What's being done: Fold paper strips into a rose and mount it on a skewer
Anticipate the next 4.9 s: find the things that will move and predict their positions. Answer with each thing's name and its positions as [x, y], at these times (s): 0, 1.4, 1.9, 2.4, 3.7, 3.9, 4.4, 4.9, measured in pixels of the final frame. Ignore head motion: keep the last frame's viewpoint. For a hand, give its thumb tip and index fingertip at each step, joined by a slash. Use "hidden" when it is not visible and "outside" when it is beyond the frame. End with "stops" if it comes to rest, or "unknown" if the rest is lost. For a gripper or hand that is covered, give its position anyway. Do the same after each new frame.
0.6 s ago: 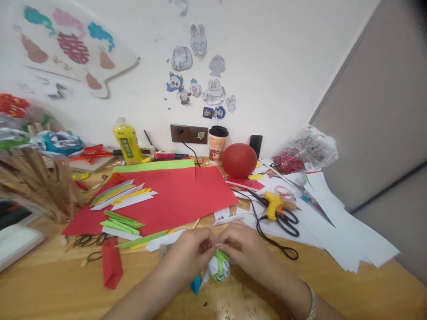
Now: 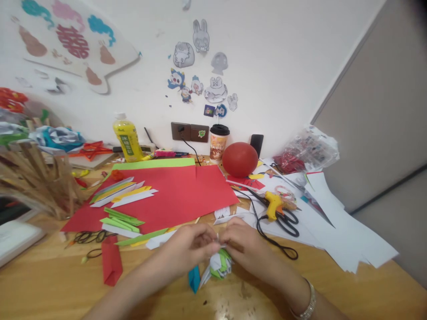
green and white paper rose: [220, 263] [210, 241] [210, 238] [213, 248] [211, 246] [214, 247] [213, 249] [214, 244]
left hand: [219, 244]/[218, 247] [209, 221]/[206, 231] [209, 217]/[206, 226] [215, 224]/[210, 233] [216, 227]/[210, 231] [221, 234]/[214, 234] [223, 235]/[216, 239] [219, 227]/[214, 236]
right hand: [219, 243]/[217, 252] [220, 240]/[209, 230] [222, 234]/[211, 230] [222, 249]/[209, 238] [213, 271]/[206, 233] [210, 267]/[207, 232] [217, 258]/[211, 239] [213, 258]/[209, 235]

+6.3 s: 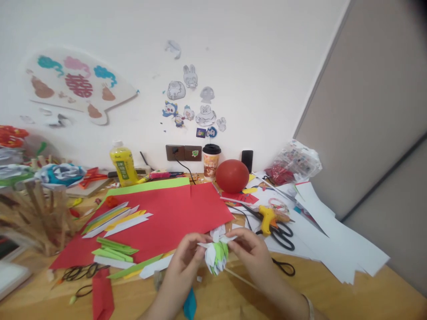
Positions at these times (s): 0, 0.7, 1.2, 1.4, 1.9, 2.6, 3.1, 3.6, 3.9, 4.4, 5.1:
green and white paper rose: [217, 252] [218, 242] [219, 245] [219, 250] [215, 251] [217, 252] [221, 262] [218, 252] [215, 254] [217, 266] [219, 281]
left hand: [209, 245]/[205, 244] [203, 245]/[206, 242] [209, 245]/[210, 244] [211, 245]/[210, 244] [207, 247]/[208, 253] [203, 260]/[214, 257] [198, 291]/[216, 270] [207, 250]/[212, 256] [211, 247]/[208, 254] [214, 257]/[213, 257] [220, 260]/[218, 265]
right hand: [228, 242]/[226, 239] [237, 238]/[233, 242] [228, 240]/[227, 237] [224, 247]/[225, 240] [223, 250]/[220, 253] [235, 257]/[224, 254] [241, 266]/[229, 259] [229, 243]/[223, 250] [223, 256]/[218, 239] [220, 261]/[220, 253] [218, 263]/[224, 261]

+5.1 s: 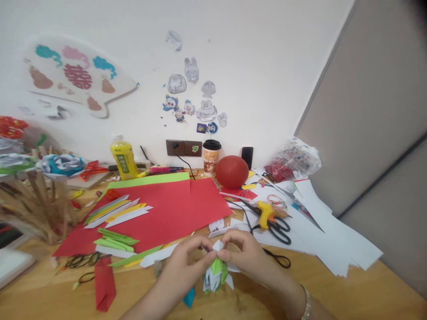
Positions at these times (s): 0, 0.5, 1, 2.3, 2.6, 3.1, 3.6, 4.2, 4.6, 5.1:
green and white paper rose: [216, 271] [214, 285] [215, 283] [216, 250] [217, 245] [211, 254] [207, 256] [206, 257] [205, 259] [211, 260]
left hand: [218, 251]/[216, 256] [215, 261]/[212, 265] [212, 262]/[211, 268] [222, 259]/[217, 238] [220, 252]/[213, 231] [216, 259]/[219, 231] [208, 260]/[215, 235] [203, 266]/[214, 233] [204, 266]/[214, 231] [213, 266]/[211, 221]
right hand: [216, 254]/[222, 253] [211, 263]/[217, 255] [213, 263]/[219, 257] [224, 239]/[217, 238] [226, 238]/[218, 234] [218, 241]/[209, 244] [212, 255]/[205, 245] [214, 264]/[205, 247] [217, 263]/[205, 247] [213, 248]/[209, 248]

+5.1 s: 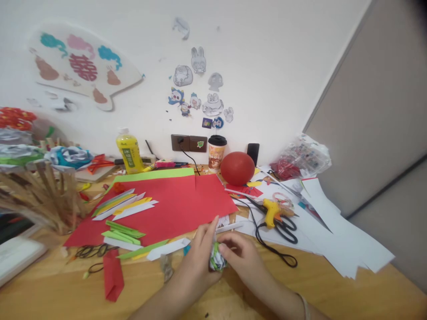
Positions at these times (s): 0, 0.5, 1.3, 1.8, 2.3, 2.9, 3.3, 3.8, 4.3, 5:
green and white paper rose: [218, 256] [219, 252] [218, 259] [217, 271] [220, 269] [212, 262] [212, 261] [219, 266] [219, 272] [220, 270]
left hand: [218, 262]/[217, 217] [217, 240]/[220, 237] [219, 244]/[223, 245] [221, 253]/[217, 254] [223, 250]/[216, 253] [215, 240]/[210, 246] [214, 235]/[211, 243] [222, 242]/[216, 248] [220, 254]/[215, 256] [216, 251]/[217, 260]
right hand: [219, 244]/[215, 244] [221, 249]/[216, 234] [220, 247]/[215, 238] [217, 254]/[222, 251] [221, 246]/[220, 246] [214, 270]/[208, 259] [214, 276]/[205, 252] [221, 243]/[218, 240] [218, 254]/[223, 252] [222, 253]/[221, 254]

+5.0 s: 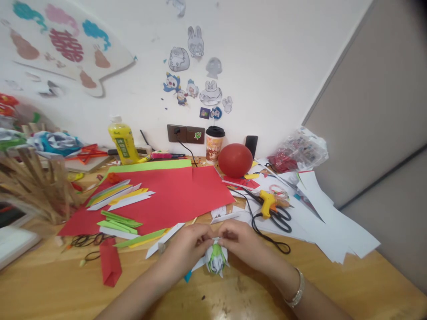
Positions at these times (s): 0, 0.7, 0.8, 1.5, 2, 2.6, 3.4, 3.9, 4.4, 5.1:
green and white paper rose: [216, 257] [218, 254] [218, 251] [207, 240] [199, 241] [208, 245] [203, 243] [212, 249] [212, 242] [217, 245]
left hand: [212, 240]/[213, 248] [216, 235]/[217, 238] [218, 234]/[217, 230] [209, 215]/[215, 232] [197, 215]/[202, 227] [210, 222]/[216, 224] [202, 216]/[211, 224] [211, 219]/[222, 233] [216, 227]/[215, 229] [218, 235]/[222, 233]
right hand: [218, 242]/[217, 242] [218, 239]/[213, 241] [219, 236]/[214, 240] [211, 240]/[205, 225] [209, 262]/[199, 234] [211, 257]/[206, 228] [217, 268]/[206, 237] [216, 237]/[213, 235] [219, 232]/[213, 221] [223, 218]/[220, 227]

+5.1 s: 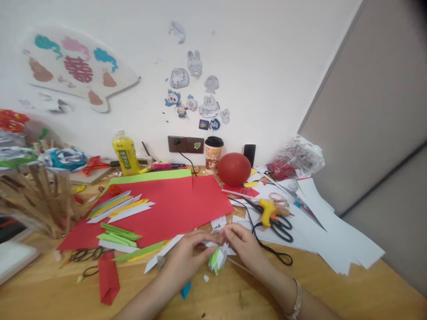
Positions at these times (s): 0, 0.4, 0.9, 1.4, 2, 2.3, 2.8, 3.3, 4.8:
green and white paper rose: [218, 257] [211, 264] [211, 267] [214, 277] [217, 275] [212, 265] [213, 265] [214, 263] [213, 276]
left hand: [219, 246]/[223, 244] [218, 249]/[214, 248] [219, 253]/[210, 252] [218, 251]/[214, 256] [218, 257]/[215, 260] [222, 243]/[216, 251] [226, 253]/[220, 252] [224, 245]/[219, 252] [205, 258]/[211, 263]
right hand: [223, 228]/[221, 237] [222, 252]/[210, 243] [213, 253]/[211, 250] [216, 258]/[221, 253] [215, 257]/[219, 253] [217, 246]/[220, 249] [219, 247]/[223, 249] [218, 243]/[222, 245] [218, 259]/[216, 262]

